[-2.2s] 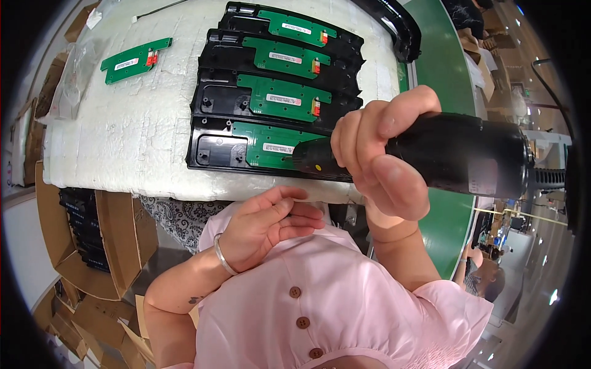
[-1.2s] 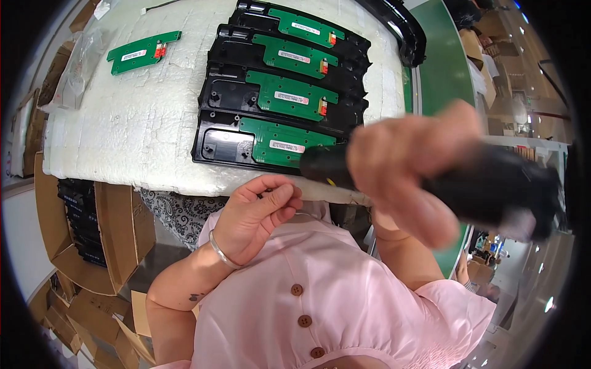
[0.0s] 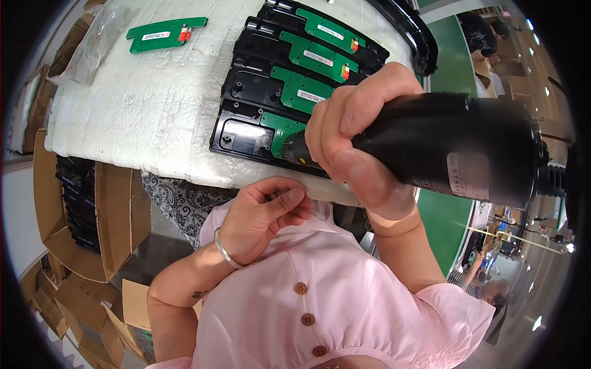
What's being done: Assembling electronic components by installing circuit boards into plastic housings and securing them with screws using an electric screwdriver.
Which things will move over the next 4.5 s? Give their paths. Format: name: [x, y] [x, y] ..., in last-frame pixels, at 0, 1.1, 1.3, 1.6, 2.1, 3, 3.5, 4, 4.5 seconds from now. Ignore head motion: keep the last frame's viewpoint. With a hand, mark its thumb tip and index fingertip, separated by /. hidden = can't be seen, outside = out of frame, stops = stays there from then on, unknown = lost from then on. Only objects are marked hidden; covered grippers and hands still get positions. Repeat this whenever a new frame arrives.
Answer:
black electric screwdriver: [416, 148] [441, 115] [438, 104] [426, 97] [459, 196] [461, 156] [432, 70] [474, 156] [466, 202]
handful of small black screws: [274, 196] [288, 192] [285, 196] [279, 202] [288, 200] [305, 195] [285, 189] [275, 177] hidden
left hand: [293, 191]/[301, 190] [297, 180]/[315, 171] [296, 185]/[314, 179] [290, 176]/[312, 183] [288, 170]/[299, 179] [308, 165]/[332, 167] [302, 185]/[317, 180] [291, 173]/[309, 168] [279, 157]/[292, 158]
right hand: [329, 149]/[358, 111] [407, 113]/[408, 76] [394, 103]/[397, 72] [360, 103]/[373, 75] [477, 250]/[511, 203] [441, 149]/[458, 121] [374, 73]/[375, 52] [465, 182]/[488, 132] [483, 258]/[514, 207]

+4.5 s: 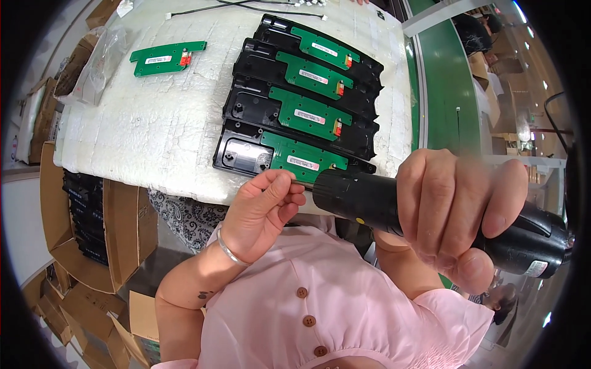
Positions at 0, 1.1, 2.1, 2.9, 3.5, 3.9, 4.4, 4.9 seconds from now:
black electric screwdriver: [443, 217] [358, 71] [425, 115] [431, 124] stops
black housing with circuit board: [291, 157] [291, 157] [291, 157] [292, 157] [322, 120] [321, 134] [327, 131] [326, 153]
black housing with circuit board: [306, 76] [306, 76] [306, 76] [306, 76] [311, 75] [318, 41] [321, 96] [319, 117]
black housing with circuit board: [319, 49] [319, 49] [319, 49] [319, 49] [319, 49] [335, 68] [350, 88] [360, 103]
left hand: [277, 176]/[290, 176] [313, 170]/[329, 162] [69, 34]/[82, 37] [136, 28]/[150, 30] [297, 141]/[322, 96] [296, 157]/[323, 115] [277, 137]/[306, 57] [244, 143]/[301, 106]
right hand: [459, 269]/[495, 218] [303, 92]/[311, 66] [423, 98]/[421, 98] [332, 189]/[331, 165] [325, 86]/[323, 73] [326, 49]/[331, 23] [326, 116]/[321, 64] [324, 167]/[312, 112]

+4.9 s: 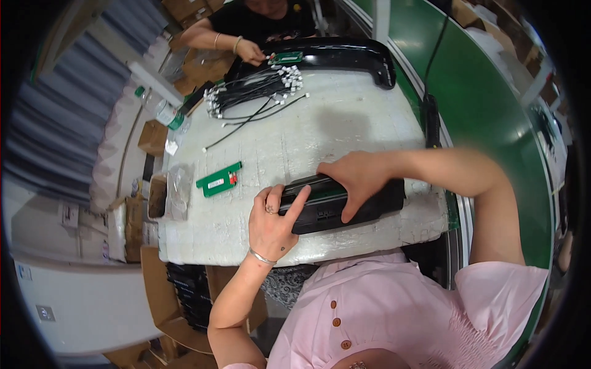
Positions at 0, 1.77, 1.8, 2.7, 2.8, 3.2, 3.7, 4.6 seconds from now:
black plastic housing: hidden hidden hidden [169, 303] [174, 291] [327, 175] [327, 168] [317, 191]
black plastic housing: hidden hidden hidden [170, 325] [174, 317] [299, 213] [325, 205] [325, 229]
left hand: [291, 221]/[311, 186] [217, 297]/[218, 292] [217, 297]/[219, 292] [154, 317]/[152, 308] [159, 294]/[160, 282] [307, 191]/[315, 184] [308, 196]/[307, 152] [218, 209]/[230, 192]
right hand: [351, 219]/[333, 180] [272, 227]/[263, 207] [273, 227]/[263, 207] [261, 250]/[240, 241] [248, 288]/[225, 286] [340, 233]/[334, 224] [362, 222]/[356, 214] [236, 191]/[231, 172]

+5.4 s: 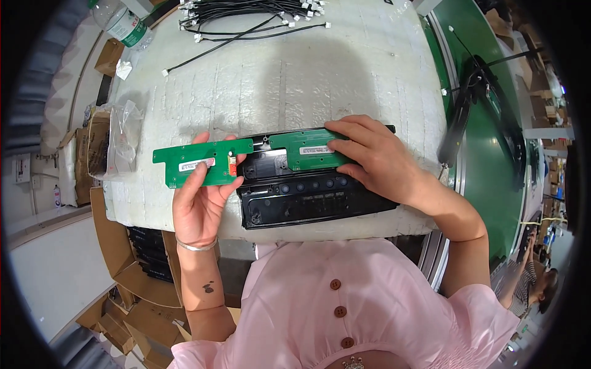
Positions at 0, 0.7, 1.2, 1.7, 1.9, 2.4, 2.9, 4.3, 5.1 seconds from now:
green circuit board: [199, 163] [202, 166] [333, 175] [316, 197] [320, 194] [314, 194] [314, 194] [316, 191] [317, 190]
left hand: [202, 164]/[209, 134] [204, 161]/[214, 133] [238, 171]/[225, 134] [280, 206]/[274, 192] [290, 213]/[285, 197] [296, 219]/[295, 205] [297, 220]/[296, 205] [277, 204]/[256, 185] [286, 214]/[278, 184]
right hand: [348, 170]/[337, 144] [356, 166]/[353, 145] [366, 200]/[364, 169] [349, 215]/[342, 191] [359, 211]/[357, 189] [482, 148]/[485, 146] [459, 96]/[461, 89] [355, 190]/[349, 174] [359, 203]/[352, 185]

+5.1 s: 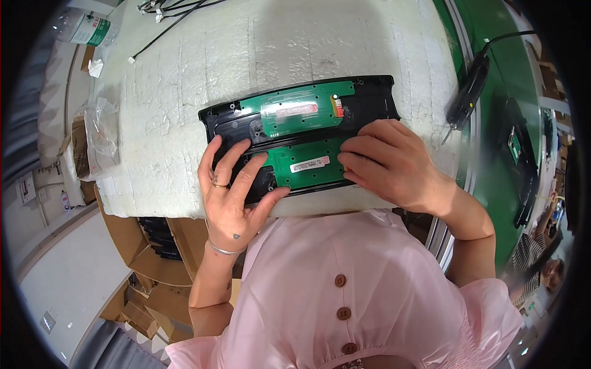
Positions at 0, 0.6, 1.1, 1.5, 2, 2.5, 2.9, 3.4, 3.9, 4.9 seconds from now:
black electric screwdriver: [468, 90] [468, 90] [468, 90] [490, 90] [510, 51] [484, 36] [531, 84] hidden [529, 306] [489, 49]
green circuit board: [308, 164] [303, 170] [331, 200] stops
left hand: [278, 191]/[263, 160] [273, 191]/[256, 161] [96, 138]/[95, 127] [93, 125]/[90, 121] [87, 121]/[90, 127] [70, 136]/[72, 128] [158, 98]/[169, 79] [320, 119]/[347, 119] [317, 132]/[341, 136] [329, 93]/[335, 94]
right hand: [360, 176]/[351, 156] [381, 155]/[375, 137] [457, 84]/[482, 76] [483, 97]/[483, 66] [487, 35]/[484, 10] [459, 22]/[462, 2] [508, 59]/[509, 39] unknown

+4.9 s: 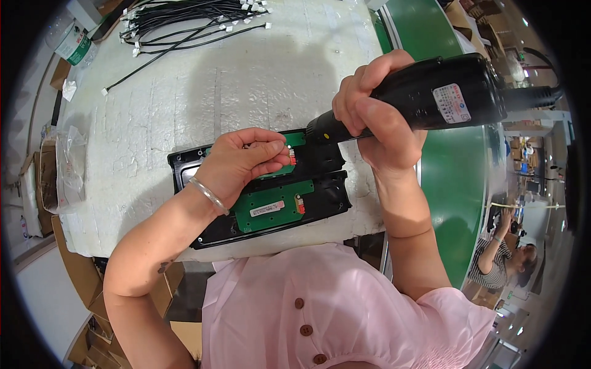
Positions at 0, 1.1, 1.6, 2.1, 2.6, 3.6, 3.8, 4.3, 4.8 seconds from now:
black electric screwdriver: [411, 97] [433, 162] [381, 77] [344, 81] [474, 215] [314, 58] [306, 53] [438, 159] [415, 197]
handful of small black screws: hidden [287, 199] hidden hidden hidden hidden hidden hidden [235, 204]
left hand: [279, 140]/[283, 140] [285, 166]/[312, 171] [276, 199]/[290, 207] [255, 177]/[270, 176] [243, 162]/[253, 162] [244, 209]/[263, 207] [244, 205]/[256, 200] [221, 179]/[232, 173] [210, 177]/[245, 176]
right hand: [364, 102]/[367, 77] [430, 177]/[454, 125] [318, 88]/[315, 57] [279, 102]/[292, 76] [458, 279]/[512, 233] [249, 85]/[247, 55] [233, 93]/[238, 67] [378, 225]/[416, 124] [340, 310]/[378, 210]

